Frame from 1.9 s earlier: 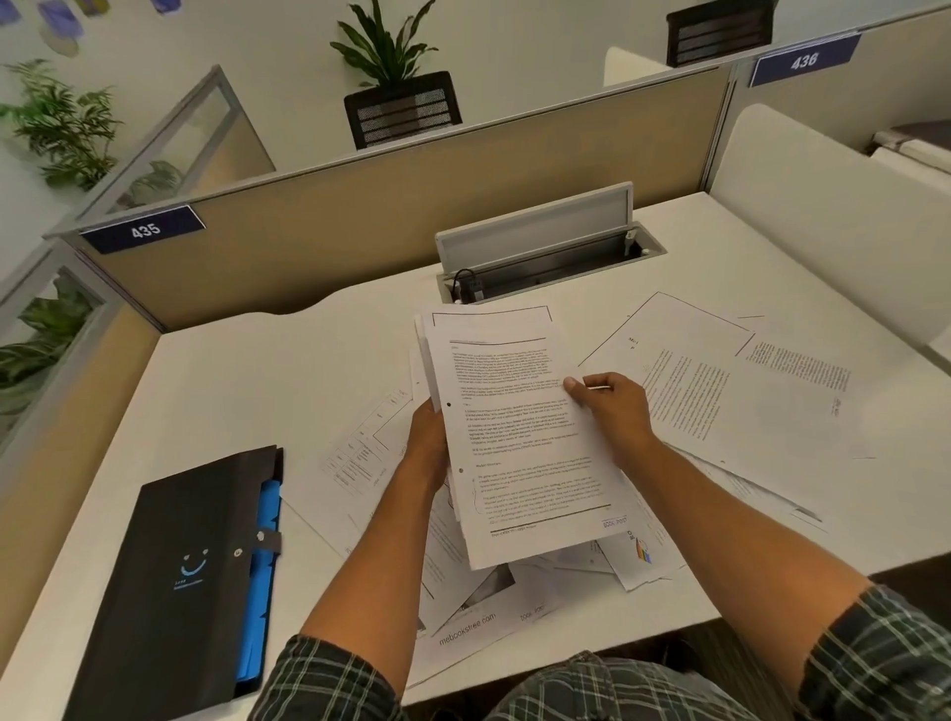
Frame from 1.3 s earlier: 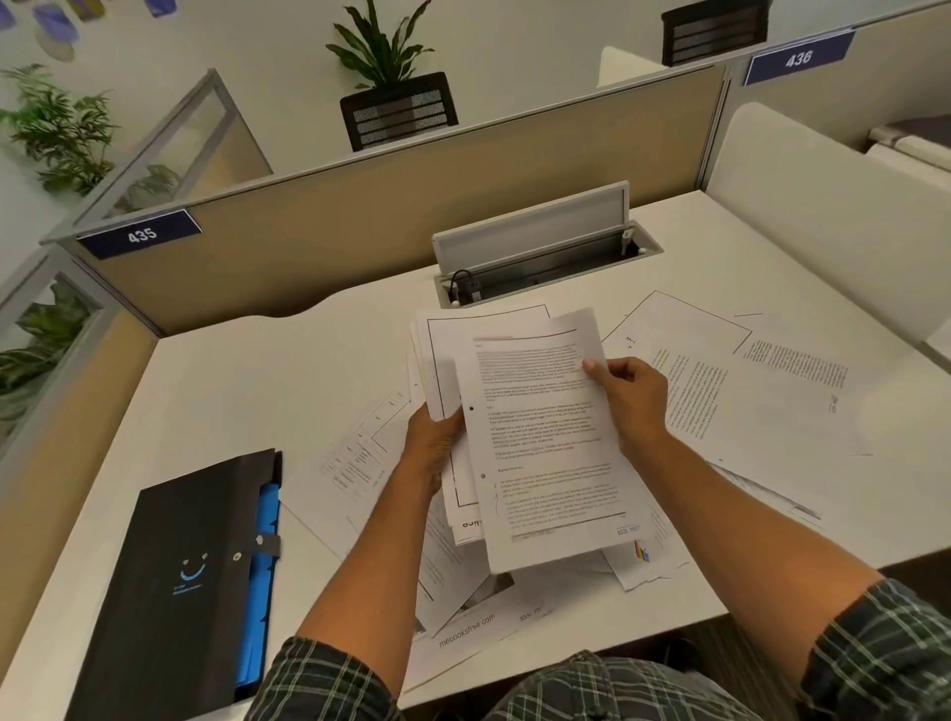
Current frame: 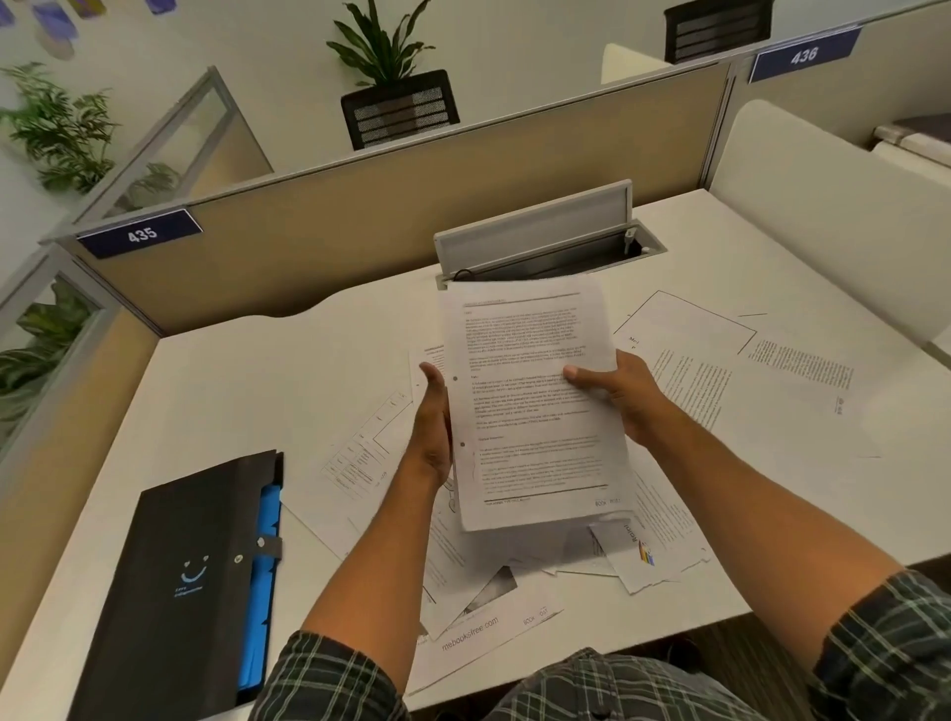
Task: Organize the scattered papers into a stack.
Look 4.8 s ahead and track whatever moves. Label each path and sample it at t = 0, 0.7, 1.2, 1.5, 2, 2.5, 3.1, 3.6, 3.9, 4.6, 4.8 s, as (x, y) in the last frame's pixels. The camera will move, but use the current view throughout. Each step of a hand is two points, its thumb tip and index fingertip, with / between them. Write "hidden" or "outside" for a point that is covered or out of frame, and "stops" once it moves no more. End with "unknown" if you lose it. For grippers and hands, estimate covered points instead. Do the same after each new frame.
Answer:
stack of white papers: (535, 401) (529, 389) (528, 380) (519, 426) (517, 435) (515, 443) (522, 441) (493, 449) (510, 491) (536, 431) (533, 419)
sheet with full-page paragraphs: (535, 401) (529, 392) (528, 380) (519, 426) (517, 435) (515, 443) (522, 441) (479, 418) hidden hidden hidden
sheet half filled with text: (746, 407) (746, 407) (746, 407) (746, 407) (746, 407) (738, 413) (722, 400) (550, 449) (525, 429) (539, 417) (536, 409)
left hand: (436, 361)/(484, 365) (500, 420)/(489, 385) (507, 392)/(499, 377) (493, 427)/(486, 417) (493, 436)/(485, 424) (492, 444)/(482, 432) (497, 444)/(489, 431) (501, 441)/(491, 431) (482, 442)/(490, 440) (490, 413)/(502, 422) (429, 375)/(485, 386)
right hand: (565, 374)/(567, 360) (557, 402)/(558, 359) (564, 363)/(565, 352) (599, 406)/(625, 369) (659, 430)/(658, 410) (659, 428)/(650, 404) (667, 406)/(660, 398) (491, 368)/(509, 330) (525, 372)/(566, 324) (563, 391)/(558, 384) (563, 392)/(561, 376)

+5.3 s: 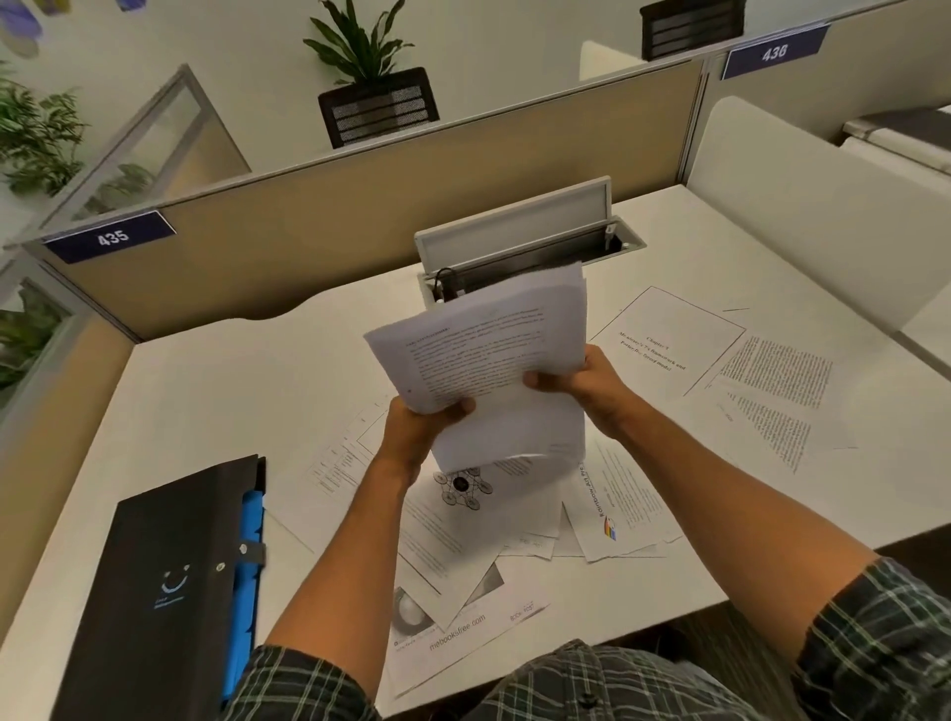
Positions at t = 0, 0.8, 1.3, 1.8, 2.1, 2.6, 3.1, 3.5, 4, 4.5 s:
stack of white papers: (498, 375) (498, 405) (477, 424) (485, 426) (479, 430) (472, 433) (482, 433) (450, 427) (513, 421) (498, 376)
sheet half filled with text: (498, 375) (499, 406) (478, 424) (485, 428) (479, 432) (472, 435) (482, 435) (442, 408) hidden hidden
sheet with rainbow logo: (636, 491) (636, 491) (649, 485) (647, 483) (652, 485) (634, 397) (586, 330) (538, 420) (519, 425) (509, 390)
left hand: (473, 402)/(459, 376) (469, 413)/(458, 403) (451, 429)/(436, 421) (457, 429)/(440, 423) (450, 436)/(435, 427) (445, 438)/(430, 429) (457, 433)/(444, 424) (464, 415)/(458, 406) (424, 387)/(468, 404) (483, 410)/(466, 382)
right hand: (527, 375)/(526, 348) (540, 398)/(540, 374) (596, 472)/(582, 413) (595, 470)/(588, 419) (597, 462)/(599, 422) (639, 310)/(645, 321) (634, 234)/(631, 238) (570, 338)/(588, 312) (529, 376)/(531, 369) (515, 365)/(517, 335)

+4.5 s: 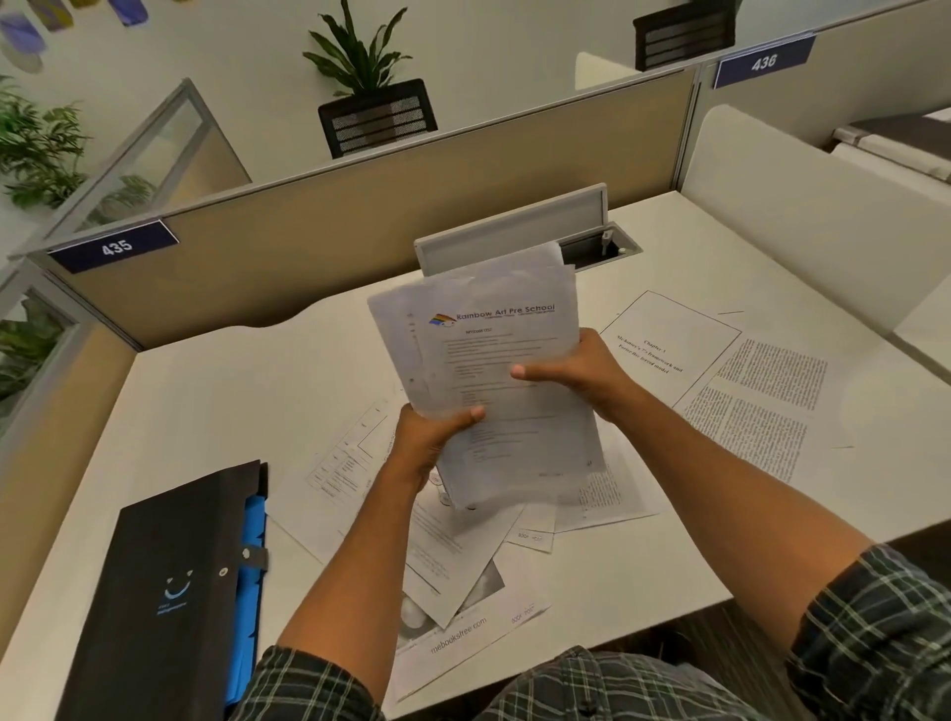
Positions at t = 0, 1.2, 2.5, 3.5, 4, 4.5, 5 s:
stack of white papers: (498, 379) (513, 445) (509, 456) (505, 455) (508, 453) (496, 484) (493, 463)
sheet with rainbow logo: (508, 387) (513, 443) (509, 454) (505, 454) (507, 451) (495, 494) (478, 517)
bordered chapter title sheet: (654, 354) (654, 354) (650, 353) (648, 357) (634, 325) (486, 379) (503, 391)
left hand: (483, 413)/(467, 385) (474, 440)/(471, 427) (472, 450)/(466, 441) (469, 449)/(462, 442) (470, 446)/(465, 437) (444, 447)/(453, 442) (452, 435)/(452, 425)
right hand: (514, 368)/(516, 338) (598, 422)/(622, 377) (640, 442)/(638, 381) (655, 412)/(639, 388) (624, 346)/(612, 330) (558, 429)/(542, 427) (594, 338)/(579, 347)

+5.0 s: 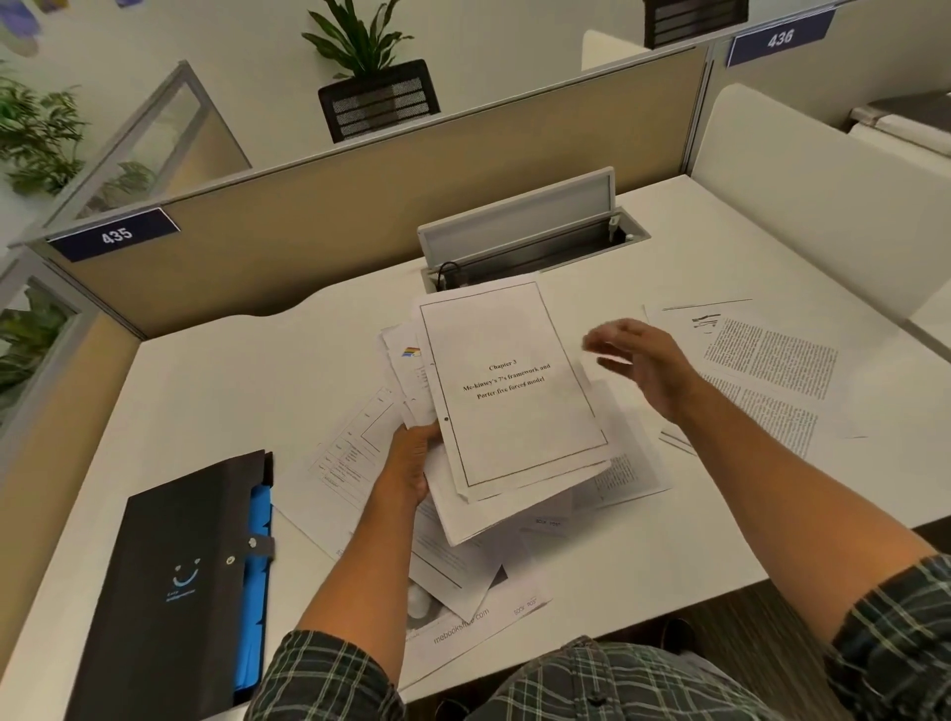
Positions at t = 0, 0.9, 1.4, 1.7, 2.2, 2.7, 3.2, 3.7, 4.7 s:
stack of white papers: (498, 453) (501, 371) (514, 378) (536, 403) (524, 424) (521, 428) (516, 465) (517, 436) (515, 435)
bordered chapter title sheet: (508, 382) (501, 371) (514, 382) (536, 403) (525, 424) (521, 428) (516, 480) (539, 510) hidden
sheet with dense text blocks: (762, 385) (762, 385) (762, 385) (762, 385) (761, 390) (734, 387) (491, 376) (505, 392) (504, 412)
sheet with three black drawings: (695, 321) (695, 321) (695, 321) (695, 321) (695, 321) (695, 321) (695, 321) (695, 321) (706, 365)
left hand: (457, 426)/(456, 416) (483, 392)/(467, 370) (491, 398)/(479, 375) (503, 403)/(491, 383) (496, 419)/(484, 404) (491, 424)/(482, 408) (478, 418)/(471, 403) (474, 420)/(477, 413) (473, 427)/(469, 409)
right hand: (602, 327)/(586, 336) (540, 362)/(541, 336) (548, 372)/(547, 350) (575, 340)/(580, 360) (653, 434)/(706, 401) (684, 393)/(688, 387) (503, 437)/(476, 400) (540, 377)/(553, 363) (620, 431)/(668, 400)

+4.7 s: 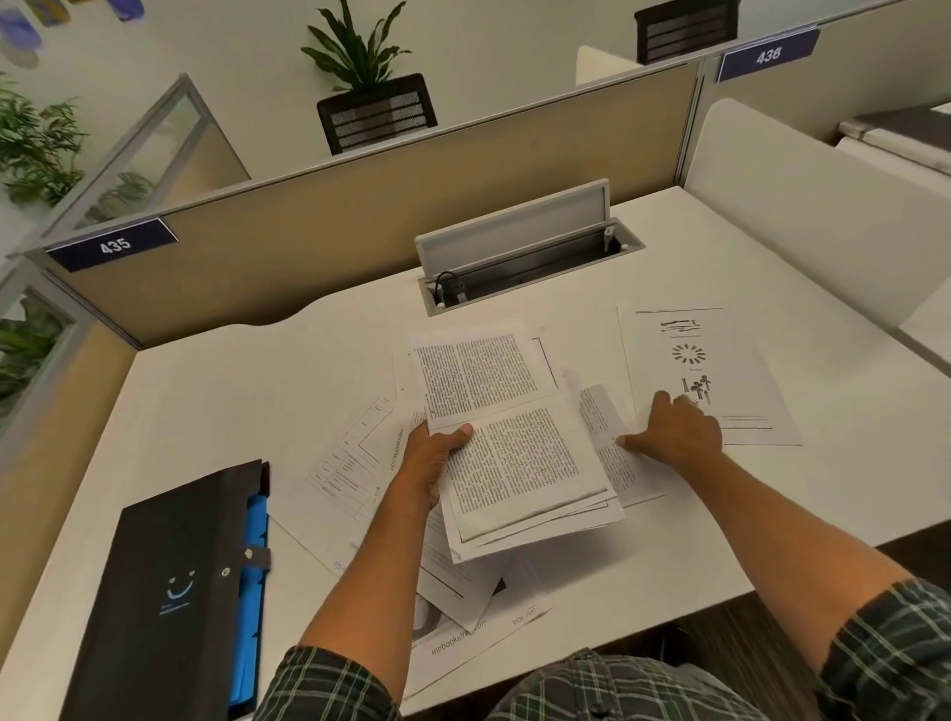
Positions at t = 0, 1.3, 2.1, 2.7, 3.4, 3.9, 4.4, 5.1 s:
stack of white papers: (513, 443) (480, 469) (508, 389) (513, 398) (513, 394) (565, 351) (601, 416) (606, 422)
sheet with dense text blocks: (502, 421) (473, 484) hidden hidden hidden hidden hidden hidden
sheet with three black drawings: (701, 373) (497, 406) (508, 394) (515, 411) (519, 408) (571, 353) (605, 417) (611, 423)
sheet with circular diagram: (464, 586) (464, 586) (464, 586) (464, 586) (464, 586) (464, 586) (502, 495) (502, 485)
left hand: (471, 435)/(467, 417) (460, 416)/(463, 406) (441, 364)/(463, 365) (487, 424)/(471, 384) (486, 410)/(475, 382) (475, 439)/(432, 427) (464, 499)/(411, 465) (442, 472)/(426, 469)
right hand: (617, 438)/(664, 408) (480, 471)/(470, 436) (533, 367)/(539, 348) (548, 397)/(541, 354) (547, 406)/(543, 377) (592, 351)/(601, 345) (625, 410)/(637, 402) (633, 416)/(643, 408)

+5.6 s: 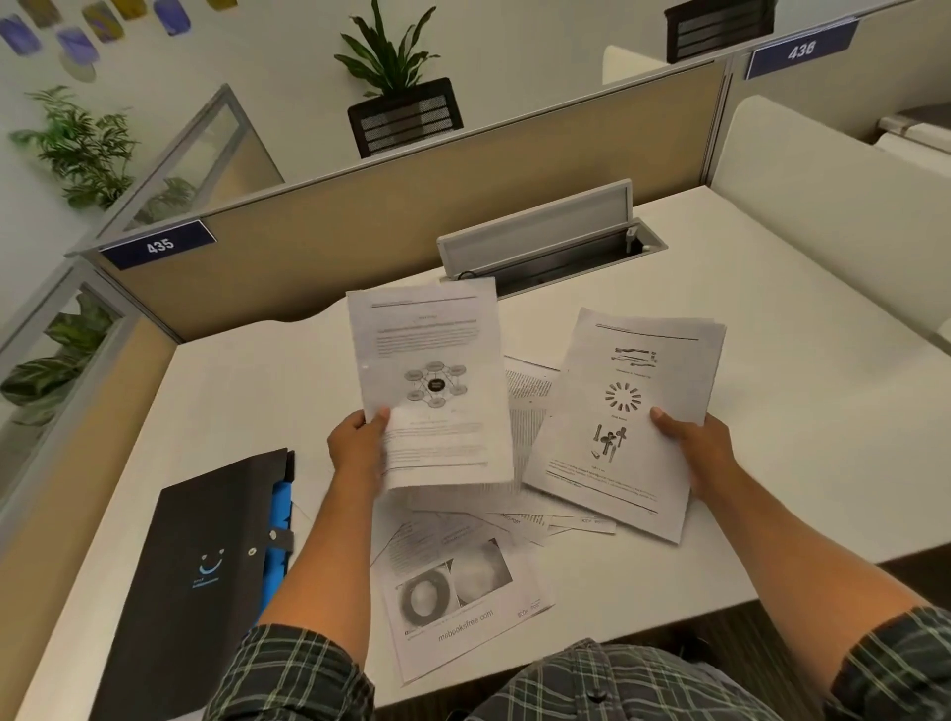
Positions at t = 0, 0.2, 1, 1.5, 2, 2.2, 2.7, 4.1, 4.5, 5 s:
stack of white papers: (627, 421) (608, 421) (554, 423) (616, 433) (615, 440) (614, 440) (616, 439) (587, 423) (585, 443) (567, 430)
sheet with circular diagram: (434, 387) (465, 368) (548, 411) (614, 427) (611, 434) (610, 433) (614, 432) (582, 414) (591, 473) hidden
sheet with two-column text: (498, 498) (498, 498) (495, 474) (494, 461) (501, 462) (499, 460) (492, 457) (493, 343) (563, 364) (560, 384)
left hand: (387, 414)/(384, 426) (424, 401)/(423, 413) (492, 414)/(488, 404) (457, 462)/(423, 460) (472, 475)/(420, 460) (453, 464)/(431, 460) (441, 453)/(405, 450) (454, 411)/(452, 402) (464, 387)/(467, 416) (518, 419)/(510, 407)
right hand: (650, 415)/(661, 406) (633, 415)/(642, 407) (579, 403)/(577, 386) (643, 428)/(650, 407) (642, 435)/(649, 415) (642, 434)/(647, 415) (646, 433)/(650, 414) (613, 414)/(617, 396) (611, 404)/(614, 382) (601, 384)/(590, 382)

